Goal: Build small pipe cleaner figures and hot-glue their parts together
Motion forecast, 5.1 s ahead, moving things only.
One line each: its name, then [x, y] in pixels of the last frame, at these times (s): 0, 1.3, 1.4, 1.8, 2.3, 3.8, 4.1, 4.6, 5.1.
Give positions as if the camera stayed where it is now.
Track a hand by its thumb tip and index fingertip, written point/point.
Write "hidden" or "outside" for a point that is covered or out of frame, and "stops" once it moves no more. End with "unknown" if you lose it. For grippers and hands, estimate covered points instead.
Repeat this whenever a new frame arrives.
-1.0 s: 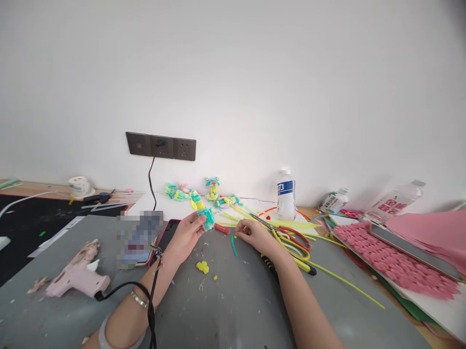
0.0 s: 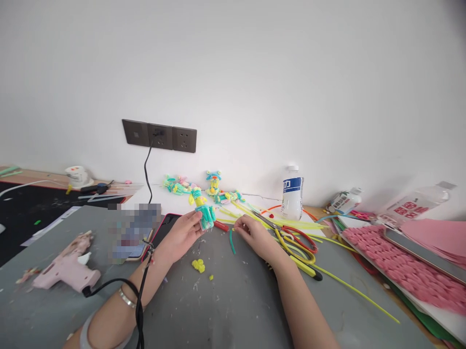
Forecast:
teal and yellow pipe cleaner figure: [203, 210] [208, 215] [208, 215] [209, 215] [208, 216] [197, 215] [199, 216] [198, 216] [193, 210]
left hand: [202, 212]/[204, 217] [205, 217]/[212, 220] [206, 217]/[212, 220] [206, 216]/[213, 218] [206, 217]/[215, 214] [205, 216]/[207, 210] [209, 219]/[210, 210] [208, 218]/[209, 212] [199, 213]/[196, 214]
right hand: [238, 228]/[236, 232] [223, 232]/[220, 238] [223, 231]/[220, 237] [223, 231]/[221, 238] [223, 231]/[220, 237] [232, 225]/[230, 227] [224, 228]/[223, 226] [231, 225]/[230, 232] [230, 225]/[238, 240]

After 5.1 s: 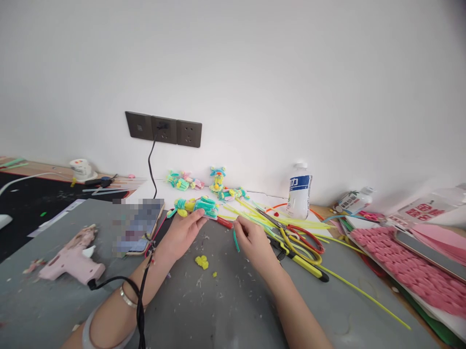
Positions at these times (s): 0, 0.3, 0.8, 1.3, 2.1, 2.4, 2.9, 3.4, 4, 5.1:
right hand: [234, 222]/[243, 237] [232, 237]/[231, 240] [235, 232]/[233, 243] [232, 235]/[239, 239] [225, 236]/[230, 241] [227, 234]/[225, 237] [225, 241]/[228, 243] [223, 234]/[218, 229] [221, 236]/[227, 235] [224, 228]/[227, 234]

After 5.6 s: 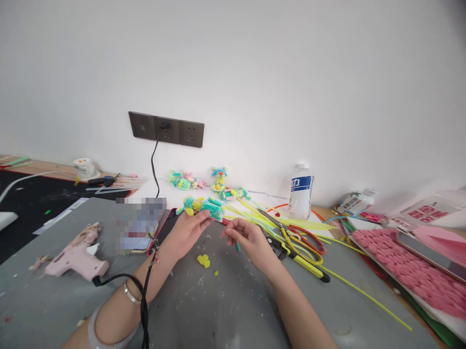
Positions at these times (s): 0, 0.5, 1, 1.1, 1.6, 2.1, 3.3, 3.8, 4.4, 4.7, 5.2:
right hand: [225, 228]/[227, 234] [226, 227]/[237, 245] [214, 273]/[216, 269] [214, 279]/[216, 276] [220, 262]/[219, 268] [217, 254]/[215, 264] [221, 256]/[217, 236] [223, 243]/[222, 250] [224, 253]/[219, 224] [223, 261]/[232, 249] [232, 237]/[233, 234]

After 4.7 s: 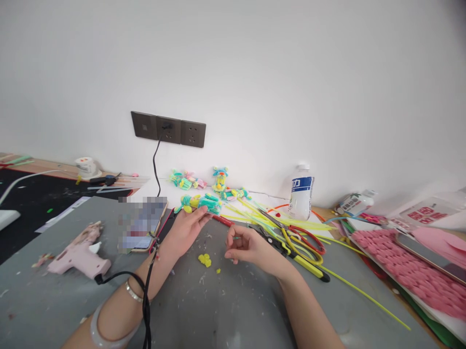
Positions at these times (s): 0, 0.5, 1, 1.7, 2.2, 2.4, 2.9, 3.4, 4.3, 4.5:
teal and yellow pipe cleaner figure: [200, 204] [200, 204] [201, 204] [203, 205] [214, 213] [217, 217] stops
small yellow pipe cleaner piece: [218, 270] [218, 270] [218, 270] [224, 250] [234, 229] [234, 231] [232, 236] [230, 237] [229, 235] hidden
left hand: [207, 206]/[206, 206] [207, 207]/[206, 206] [208, 207]/[207, 206] [209, 207]/[209, 209] [214, 211]/[219, 216] [216, 216]/[222, 220] [218, 220]/[226, 223] [221, 221]/[221, 230] stops
right hand: [224, 260]/[233, 248] [233, 237]/[233, 234] [224, 253]/[223, 251] [225, 248]/[229, 253] [240, 226]/[238, 233] [239, 228]/[237, 234] [235, 234]/[235, 241] stops

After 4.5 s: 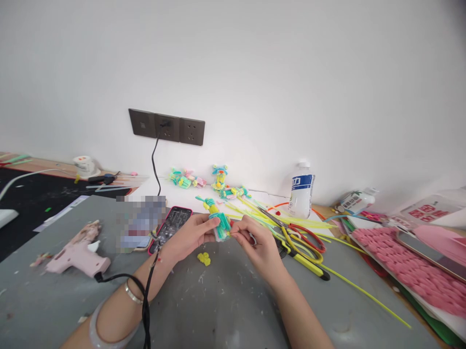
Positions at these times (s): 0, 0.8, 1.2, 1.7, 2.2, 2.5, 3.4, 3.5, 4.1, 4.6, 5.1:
teal and yellow pipe cleaner figure: [217, 218] [214, 213] [208, 207] [207, 206] [208, 207] [209, 207] [206, 198] [208, 201] [219, 208] stops
left hand: [221, 218]/[221, 227] [216, 212]/[220, 219] [212, 206]/[212, 213] [212, 204]/[211, 212] [213, 205]/[212, 215] [212, 206]/[212, 214] [209, 205]/[209, 202] [210, 206]/[212, 200] [219, 216]/[226, 202] [219, 216]/[223, 204] [219, 217]/[222, 206]
right hand: [234, 231]/[232, 237] [256, 215]/[254, 221] [260, 209]/[263, 208] [256, 210]/[261, 210] [240, 219]/[238, 220] [244, 217]/[247, 217] [238, 223]/[241, 235] [238, 221]/[239, 231] [226, 230]/[230, 213] [227, 229]/[230, 212] [229, 227]/[231, 211]

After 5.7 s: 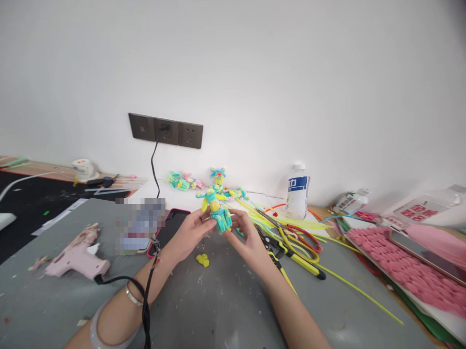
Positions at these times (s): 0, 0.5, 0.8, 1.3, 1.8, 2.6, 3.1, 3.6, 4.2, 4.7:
teal and yellow pipe cleaner figure: [217, 209] [217, 210] [217, 210] [218, 211] [215, 209] [218, 210] [227, 221] [218, 213] [216, 210] hidden
pink hot glue gun: [77, 257] [77, 257] [77, 257] [77, 257] [77, 257] [77, 257] [77, 257] [77, 257] [42, 256] [232, 218]
left hand: [218, 220]/[221, 209] [218, 218]/[221, 208] [218, 220]/[221, 209] [220, 220]/[223, 210] [217, 216]/[220, 208] [219, 218]/[221, 208] [228, 233]/[231, 220] [222, 220]/[221, 210] [219, 217]/[219, 207] unknown
right hand: [226, 229]/[227, 213] [228, 228]/[230, 212] [227, 230]/[229, 212] [227, 231]/[229, 212] [232, 226]/[234, 212] [231, 226]/[233, 217] [274, 215]/[271, 210] [129, 271]/[126, 256] [54, 279]/[75, 249] [222, 236]/[215, 246]

